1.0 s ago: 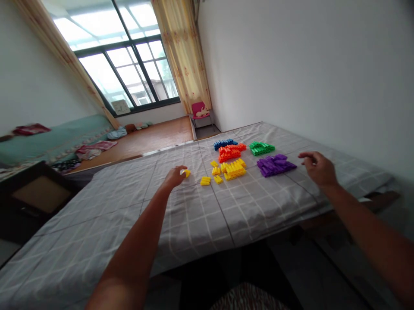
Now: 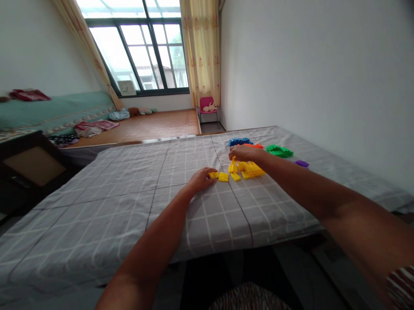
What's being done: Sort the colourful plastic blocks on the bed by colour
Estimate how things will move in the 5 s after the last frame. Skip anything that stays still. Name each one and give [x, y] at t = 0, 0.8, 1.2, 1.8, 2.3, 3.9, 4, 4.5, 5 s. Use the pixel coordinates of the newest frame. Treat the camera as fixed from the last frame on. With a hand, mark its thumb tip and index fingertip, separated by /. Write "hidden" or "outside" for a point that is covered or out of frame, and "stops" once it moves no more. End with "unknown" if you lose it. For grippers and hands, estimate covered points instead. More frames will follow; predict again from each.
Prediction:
yellow plastic block: [213, 176] [238, 174] [230, 177] [229, 179] [232, 180] hidden hidden hidden hidden
left hand: [214, 180]/[218, 173] [237, 179]/[240, 170] [223, 180]/[225, 172] [219, 183]/[226, 177] [229, 185]/[229, 178] [212, 174]/[213, 173] [212, 174]/[212, 172] [209, 173]/[209, 169] [209, 173]/[209, 169]
right hand: [235, 160]/[231, 160] [257, 159]/[259, 160] [248, 168]/[244, 166] [239, 175]/[233, 175] [243, 166]/[243, 160] [320, 158]/[314, 161] [320, 159]/[314, 161] [318, 159]/[312, 161] [316, 157]/[307, 160]

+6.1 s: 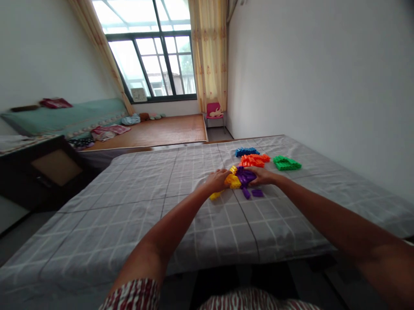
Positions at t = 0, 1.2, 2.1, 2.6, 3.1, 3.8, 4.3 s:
pile of yellow blocks: [232, 179] [169, 187] [162, 186] stops
pile of purple blocks: [245, 177] [184, 174] stops
pile of orange blocks: [254, 160] [254, 160] [252, 161] [237, 169] [191, 177] [187, 182] [179, 173]
pile of green blocks: [286, 164] [286, 164] [278, 161] [251, 166] [200, 172] [189, 178] [182, 174]
left hand: [229, 185]/[232, 174] [163, 174]/[166, 171] [246, 171]/[247, 154] [230, 176]/[235, 160] [190, 182]/[192, 165] [184, 173]/[184, 165] [265, 203]/[270, 196]
right hand: [250, 185]/[241, 170] [239, 155]/[238, 152] [285, 170]/[274, 155] [255, 172]/[241, 159] [201, 179]/[194, 166] [214, 154]/[210, 146] [268, 172]/[266, 162]

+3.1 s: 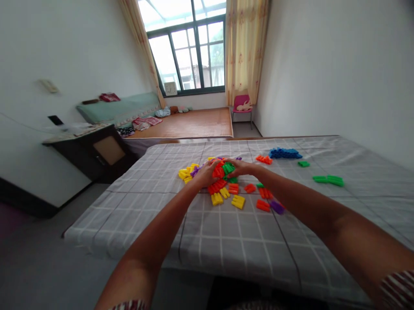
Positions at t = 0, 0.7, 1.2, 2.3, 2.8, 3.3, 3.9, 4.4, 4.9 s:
pile of orange blocks: [218, 174] [214, 178] [206, 168] [206, 168] hidden hidden hidden hidden hidden
pile of green blocks: [228, 171] [218, 176] [212, 171] stops
pile of blue blocks: [285, 153] [285, 153] [285, 153] [272, 154] [216, 166] [208, 166] stops
green plastic block: [303, 164] [303, 164] [303, 164] [303, 164] [303, 164] [287, 167] [265, 172] [250, 167] [250, 167]
long green plastic block: [329, 180] [329, 180] [321, 176] [272, 175] [272, 175] [272, 175] [261, 175] [255, 177] [255, 177]
left hand: [217, 179]/[221, 162] [212, 170]/[213, 161] [311, 222]/[318, 213] [264, 166]/[265, 150] [207, 169]/[209, 163] [234, 182]/[239, 176] [244, 189]/[244, 187] [239, 182]/[238, 176] [241, 169]/[239, 170]
right hand: [229, 178]/[222, 162] [249, 153]/[243, 143] [314, 181]/[310, 168] [283, 163]/[268, 153] [219, 170]/[214, 160] [273, 152]/[270, 148] [259, 172]/[256, 168] [254, 169]/[249, 160] [269, 167]/[270, 162]

